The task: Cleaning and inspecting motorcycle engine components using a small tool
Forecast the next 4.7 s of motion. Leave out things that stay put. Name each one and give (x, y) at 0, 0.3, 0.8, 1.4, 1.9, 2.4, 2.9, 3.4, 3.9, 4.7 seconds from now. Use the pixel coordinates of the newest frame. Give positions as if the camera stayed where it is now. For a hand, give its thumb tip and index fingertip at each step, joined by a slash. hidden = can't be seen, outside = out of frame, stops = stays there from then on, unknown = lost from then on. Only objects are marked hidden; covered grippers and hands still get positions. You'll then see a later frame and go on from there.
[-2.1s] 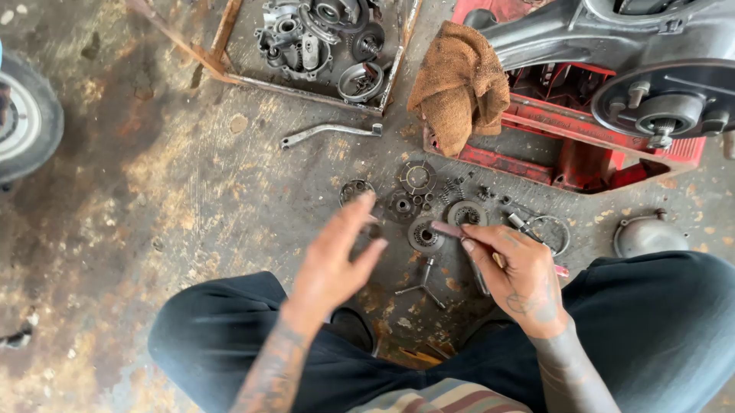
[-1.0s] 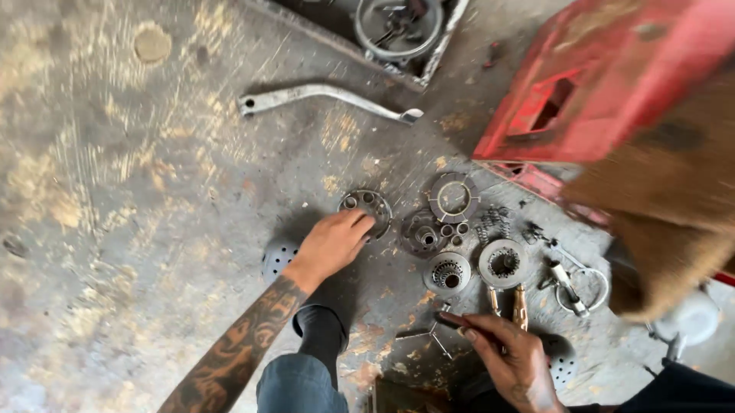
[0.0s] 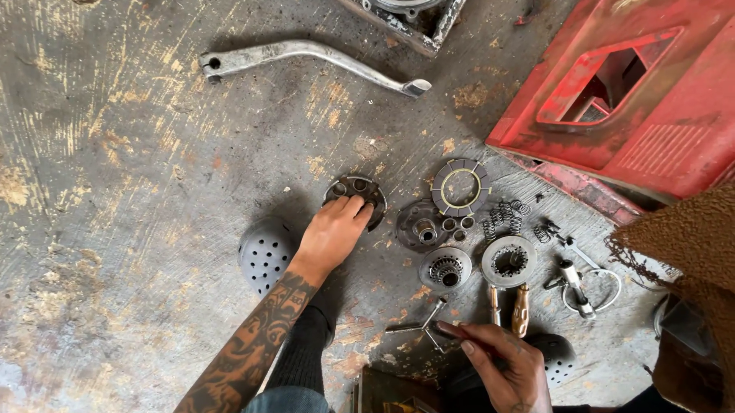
small red-handled file: (457, 332) (456, 332) (475, 328) (497, 326) (493, 323) (510, 318) (482, 305) (485, 308) (487, 317) outside
small metal spring cup: (449, 224) (449, 224) (449, 224) hidden hidden (441, 239) (467, 296) (466, 298) (465, 304) outside
left hand: (360, 215)/(367, 203) (360, 211)/(366, 201) (380, 220)/(382, 216) (433, 239)/(443, 228) (439, 240)/(439, 237) (434, 253)/(455, 217) (456, 309)/(472, 283) (454, 312)/(471, 286) (449, 320)/(466, 293) outside
right hand: (468, 349)/(461, 330) (467, 350)/(461, 331) (478, 344)/(477, 324) (496, 339)/(496, 320) (495, 335)/(495, 318) (506, 328)/(509, 306) (478, 322)/(481, 305) (484, 323)/(485, 306) (492, 335)/(491, 317) outside

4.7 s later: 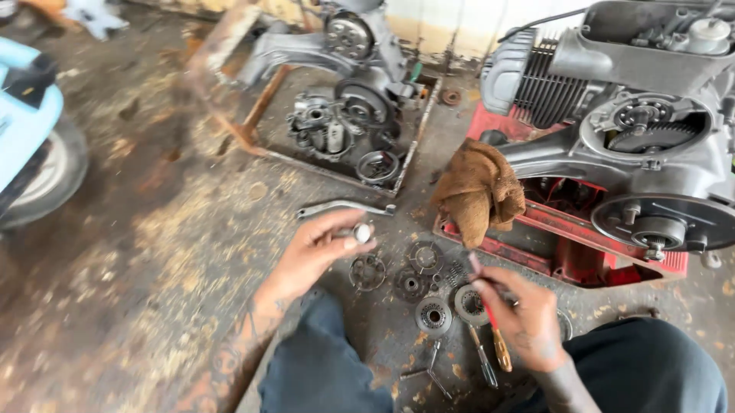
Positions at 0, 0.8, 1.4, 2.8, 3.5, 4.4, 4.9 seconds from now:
small red-handled file: (482, 287) (447, 302) (442, 307) (446, 317) stops
small metal spring cup: (363, 233) (423, 298) (422, 300) (415, 297) (414, 296) (412, 296) (413, 303)
left hand: (352, 243)/(364, 215) (416, 312)/(418, 290) (417, 316)/(417, 293) (410, 315)/(408, 294) (408, 313)/(407, 291) (404, 307)/(411, 280) (411, 313)/(417, 287)
right hand: (477, 290)/(479, 269) (455, 321)/(453, 309) (449, 328)/(449, 318) (452, 335)/(452, 323) (449, 335)/(448, 322) (449, 329)/(448, 317) (452, 335)/(451, 323)

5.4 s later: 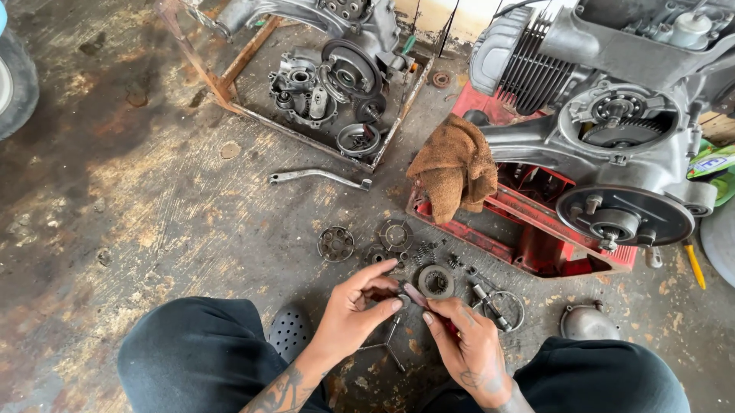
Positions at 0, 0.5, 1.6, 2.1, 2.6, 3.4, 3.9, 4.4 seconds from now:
small red-handled file: (419, 298) (418, 299) (403, 308) (414, 295) (413, 277) (410, 280) (413, 274) (416, 283)
small metal spring cup: (403, 298) (398, 294) (370, 274) (384, 286) (394, 279) (393, 274) (396, 278) (400, 284)
left hand: (398, 306)/(395, 263) (390, 297)/(386, 252) (376, 295)/(372, 258) (382, 304)/(383, 272) (392, 295)/(385, 258) (390, 289)/(384, 266) (394, 299)/(391, 268) (392, 299)/(394, 275)
right hand: (430, 321)/(428, 305) (427, 320)/(426, 305) (412, 324)/(410, 310) (418, 317)/(419, 305) (421, 299)/(418, 287) (417, 300)/(415, 286) (420, 297)/(420, 281) (422, 302)/(417, 289)

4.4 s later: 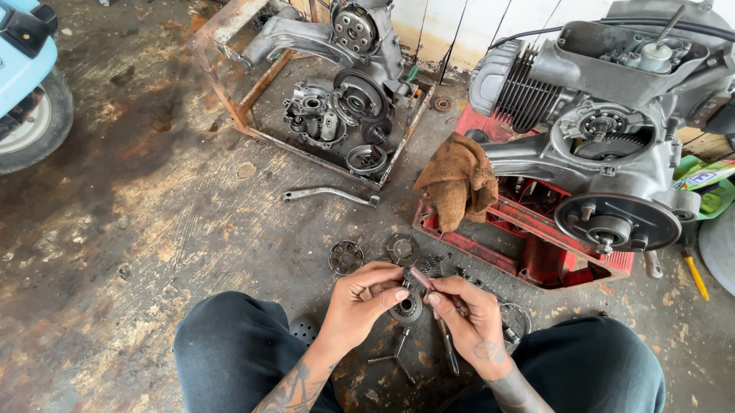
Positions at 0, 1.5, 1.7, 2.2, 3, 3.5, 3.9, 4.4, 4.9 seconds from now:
small red-handled file: (425, 282) (424, 283) (424, 284) (427, 286) (426, 291) (426, 292) (427, 295) (454, 291) (432, 297)
small metal spring cup: (410, 282) (405, 285) (406, 286) (409, 291) (410, 295) (409, 294) (412, 300) (417, 305) (409, 300)
left hand: (403, 296)/(404, 274) (403, 302)/(394, 269) (403, 305)/(393, 265) (404, 311)/(394, 266) (403, 308)/(401, 277) (402, 307)/(398, 274) (405, 313)/(401, 275) (408, 317)/(408, 302) (396, 302)/(403, 291)
right hand: (431, 300)/(426, 287) (435, 302)/(436, 287) (437, 302)/(437, 287) (438, 305)/(441, 291) (439, 309)/(440, 295) (440, 311)/(441, 296) (440, 312)/(441, 297) (458, 304)/(458, 290) (445, 313)/(441, 293)

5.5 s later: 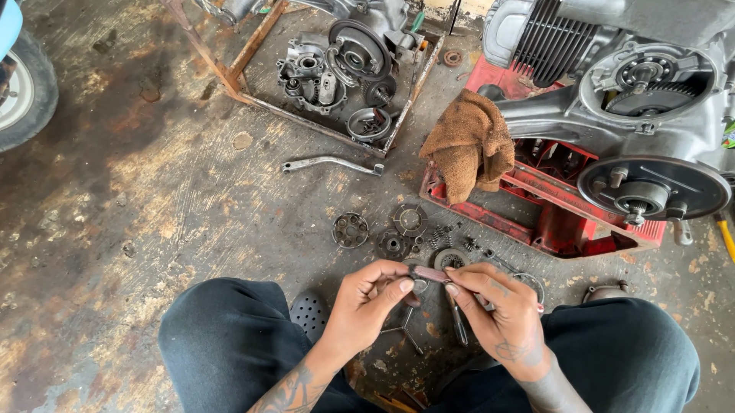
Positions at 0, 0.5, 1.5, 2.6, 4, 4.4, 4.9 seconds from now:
small red-handled file: (435, 275) (438, 275) (454, 269) (439, 272) (436, 277) (433, 284) (435, 286)
left hand: (406, 286)/(411, 277) (399, 279)/(404, 267) (394, 277)/(400, 268) (407, 292)/(405, 252) (412, 294)/(413, 275) (419, 306)/(403, 285) (421, 311)/(406, 282)
right hand: (452, 292)/(449, 273) (452, 290)/(448, 273) (459, 284)/(458, 268) (452, 286)/(451, 269) (452, 292)/(451, 277) (449, 299)/(449, 288) (450, 301)/(452, 290)

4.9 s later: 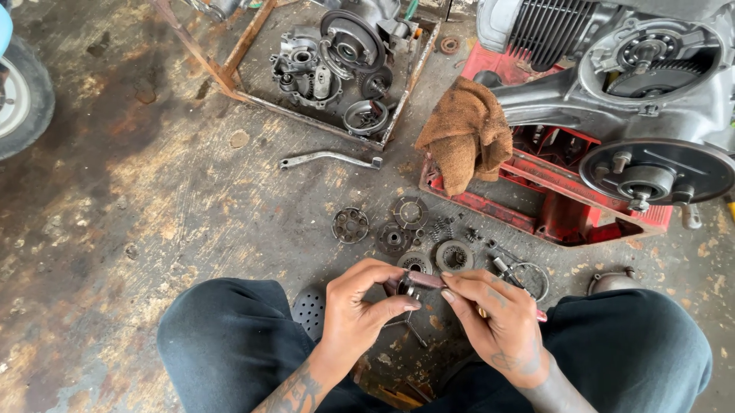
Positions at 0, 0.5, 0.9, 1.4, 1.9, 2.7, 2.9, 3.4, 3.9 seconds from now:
small red-handled file: (432, 282) (434, 278) (436, 274) (435, 275) (431, 278) (430, 283) (430, 282) (458, 279) (441, 293)
left hand: (418, 308)/(403, 278) (411, 299)/(396, 252) (413, 300)/(398, 249) (406, 295)/(383, 235) (402, 290)/(391, 241) (398, 286)/(390, 240) (403, 291)/(393, 244) (397, 289)/(390, 242) (404, 290)/(406, 258)
right hand: (448, 297)/(449, 285) (450, 294)/(450, 279) (452, 290)/(450, 275) (451, 290)/(449, 275) (450, 292)/(445, 277) (449, 298)/(446, 279) (451, 300)/(446, 278) (474, 294)/(467, 279) (460, 307)/(452, 291)

